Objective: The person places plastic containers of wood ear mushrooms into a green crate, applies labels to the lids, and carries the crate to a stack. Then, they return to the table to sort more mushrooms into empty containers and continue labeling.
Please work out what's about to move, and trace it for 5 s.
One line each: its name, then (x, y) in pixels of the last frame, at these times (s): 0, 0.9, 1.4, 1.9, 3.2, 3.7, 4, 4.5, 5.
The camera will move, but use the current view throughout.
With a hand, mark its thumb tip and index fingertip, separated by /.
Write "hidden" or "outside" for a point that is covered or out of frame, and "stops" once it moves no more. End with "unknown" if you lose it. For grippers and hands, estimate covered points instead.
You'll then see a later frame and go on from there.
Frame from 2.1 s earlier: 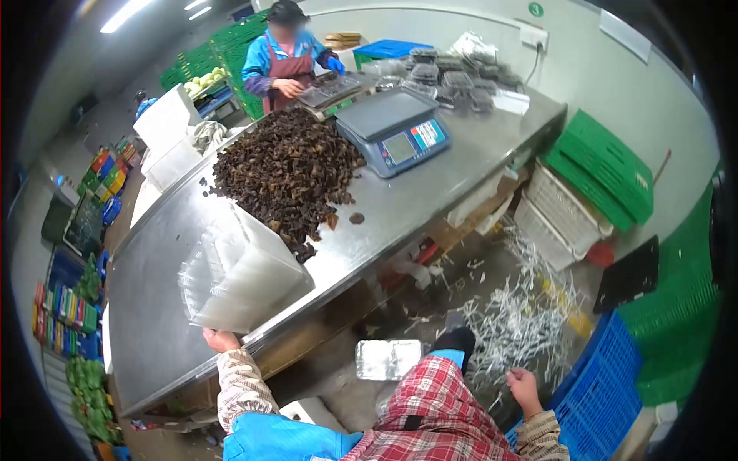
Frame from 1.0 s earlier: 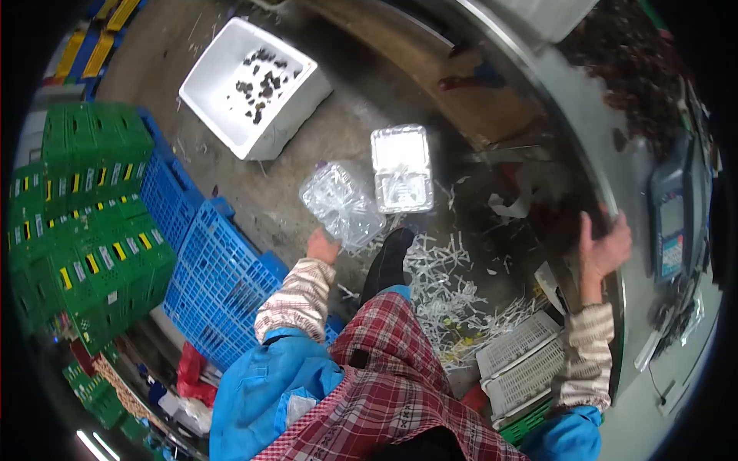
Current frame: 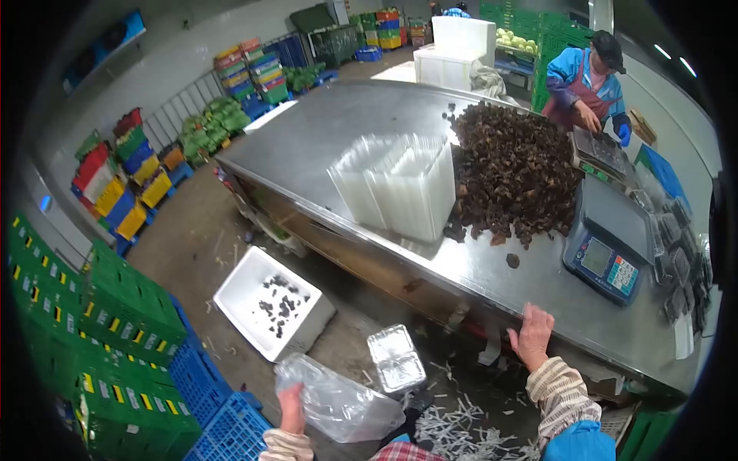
clear plastic bag of empty containers: (340, 403) (279, 143) (313, 144) (307, 139) (306, 114) stops
left hand: (298, 384)/(300, 382) (232, 80)/(235, 87) (292, 63)/(295, 71) (268, 77)/(272, 79) (464, 436)/(459, 429) (525, 441)/(521, 432) (617, 445)/(610, 438) unknown
right hand: (513, 331)/(531, 303) (501, 338)/(532, 307) (502, 338)/(534, 309) (503, 336)/(532, 306) outside outside unknown

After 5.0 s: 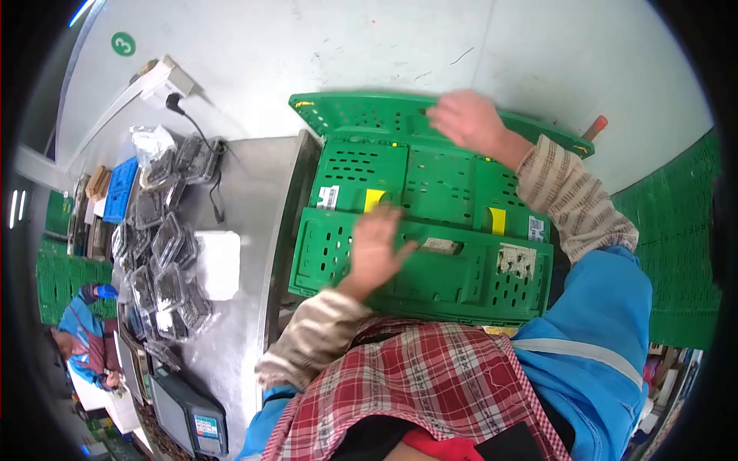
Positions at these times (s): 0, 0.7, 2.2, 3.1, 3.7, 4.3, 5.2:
green folding crate with yellow latches: (429, 213) (430, 224) (423, 219) (430, 230) stops
white backing sheet with few labels: (217, 264) (217, 264) (217, 264) (226, 253) (146, 273) stops
clear container of dark mushrooms: (155, 321) (155, 321) (155, 321) (155, 321) (146, 306) (155, 335) (166, 345)
clear container of dark mushrooms: hidden hidden (167, 243) (167, 243) (169, 242) (208, 248) (173, 264)
clear container of dark mushrooms: hidden hidden (185, 254) (185, 254) (182, 254) (222, 266) (189, 278)
left hand: (412, 244)/(394, 212) (362, 190)/(349, 184) (311, 244)/(296, 240) (179, 334)/(184, 339) (173, 308)/(177, 309) (180, 328)/(191, 325) (191, 355)/(196, 347)
right hand: (435, 124)/(435, 112) (358, 261)/(356, 244) (576, 251)/(592, 243) (257, 198)/(257, 192) (168, 250)/(170, 237) (209, 251)/(221, 248) (191, 322)/(187, 304)

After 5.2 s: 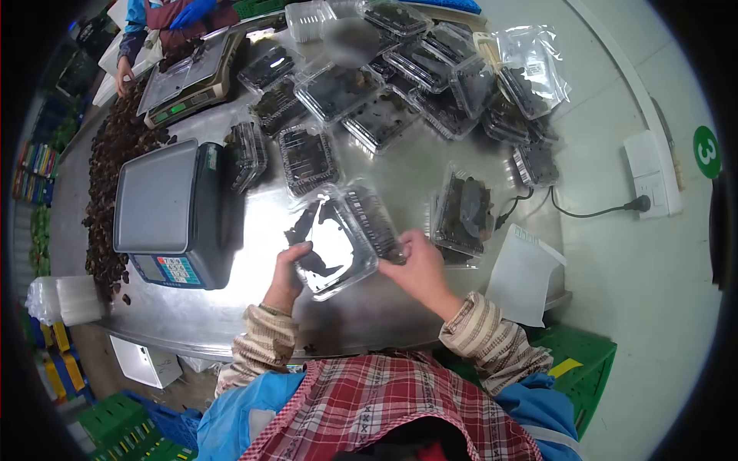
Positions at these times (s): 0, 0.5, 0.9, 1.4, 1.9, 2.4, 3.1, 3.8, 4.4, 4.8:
clear container of dark mushrooms: (329, 242) (279, 254) (332, 239) (421, 329) (559, 432) (549, 373) (553, 417) hidden hidden hidden
clear container of dark mushrooms: (371, 221) (327, 231) (360, 236) (430, 248) (531, 423) (532, 399) (532, 399) hidden hidden hidden
clear container of dark mushrooms: (467, 211) (465, 211) (398, 225) (617, 350) (547, 447) (526, 454) hidden hidden hidden hidden
clear container of dark mushrooms: (452, 236) (452, 236) (490, 291) (549, 396) (522, 448) (522, 431) (522, 431) hidden hidden hidden
clear container of dark mushrooms: (308, 158) (308, 158) (308, 158) (308, 158) (308, 158) (308, 158) (308, 158) (308, 158) (308, 158) (306, 215)
clear container of dark mushrooms: (337, 89) (337, 89) (337, 89) (337, 89) (337, 89) (337, 89) (337, 89) (337, 89) (402, 189) (396, 244)
clear container of dark mushrooms: hidden hidden hidden hidden hidden hidden hidden (320, 73) (380, 141) (402, 181)
left hand: (304, 245)/(316, 241) (256, 251)/(267, 246) (312, 231)/(317, 228) (371, 315)/(403, 271) (568, 429)/(562, 428) (561, 368)/(556, 351) (552, 405)/(563, 379) (330, 67)/(300, 54) (395, 157)/(360, 139) (367, 198)/(338, 174)
right hand: (383, 259)/(405, 238) (459, 194)/(483, 178) (398, 222)/(426, 194) (629, 364)/(611, 331) (548, 460)/(546, 451) outside/(529, 460) (558, 437)/(565, 434) (405, 119)/(420, 130) (445, 167)/(449, 163) (435, 198)/(443, 181)

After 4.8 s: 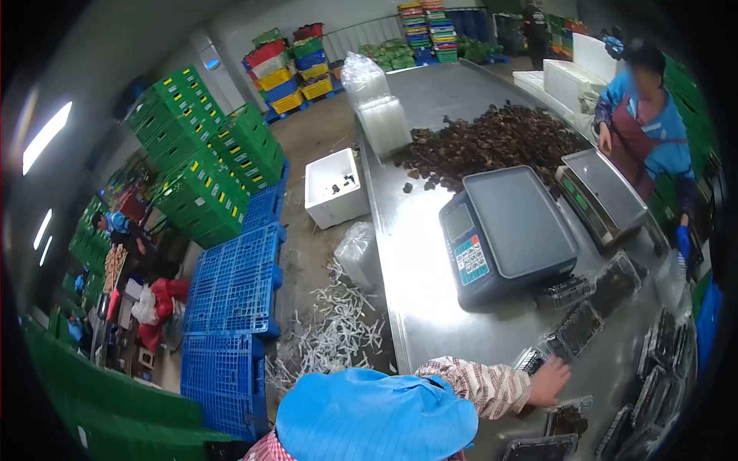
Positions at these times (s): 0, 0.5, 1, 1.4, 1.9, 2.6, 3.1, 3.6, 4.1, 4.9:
clear container of dark mushrooms: (533, 365) (512, 396) (564, 410) (555, 423) (559, 402) (546, 415) (580, 378) hidden outside outside
clear container of dark mushrooms: (540, 449) (552, 460) outside outside outside outside outside hidden outside outside
clear container of dark mushrooms: (568, 417) (568, 417) (568, 417) (568, 417) (568, 417) (567, 414) (566, 411) hidden outside outside
left hand: (556, 411)/(571, 381) (521, 386)/(519, 363) (580, 404)/(588, 397) (575, 420)/(578, 410) (569, 403)/(585, 392) (558, 403)/(568, 383) (573, 388)/(578, 399) unknown
right hand: (565, 460)/(575, 459) outside outside outside outside outside unknown

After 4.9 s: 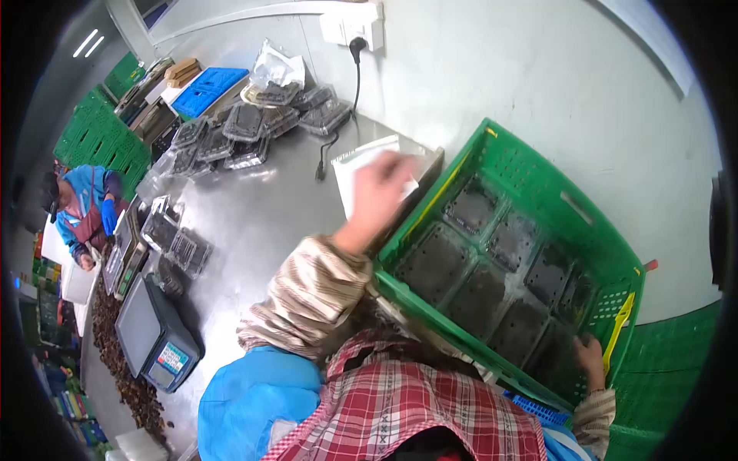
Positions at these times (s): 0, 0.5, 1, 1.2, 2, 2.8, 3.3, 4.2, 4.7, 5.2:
white backing sheet with few labels: (363, 175) (374, 180) (337, 155) (303, 190) (322, 249) (332, 242) (289, 219) (311, 187) (377, 167) (524, 198)
left hand: (418, 172)/(413, 171) (336, 150)/(341, 155) (294, 146)/(306, 147) (259, 163)/(262, 158) (294, 177)/(307, 193) (268, 171)/(283, 188) (176, 197)/(194, 190) (181, 176)/(166, 147) (235, 141)/(225, 107) (496, 285)/(469, 211)
right hand: (572, 342)/(581, 339) (572, 303)/(580, 295) (356, 165)/(365, 136) (344, 194)/(350, 175) (331, 193)/(329, 174) (370, 201)/(374, 194) (446, 248)/(455, 245) (530, 320)/(533, 300) (562, 341)/(564, 321) (509, 219)/(495, 198)

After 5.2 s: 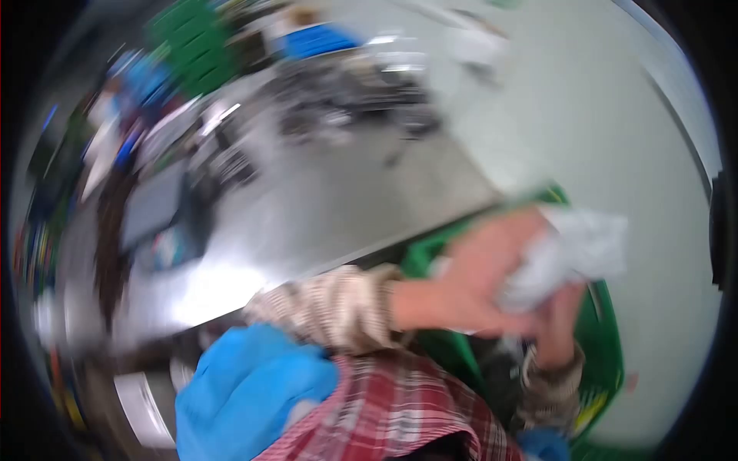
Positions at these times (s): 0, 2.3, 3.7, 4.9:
full sheet of green QR labels: hidden hidden (451, 165) (484, 69)

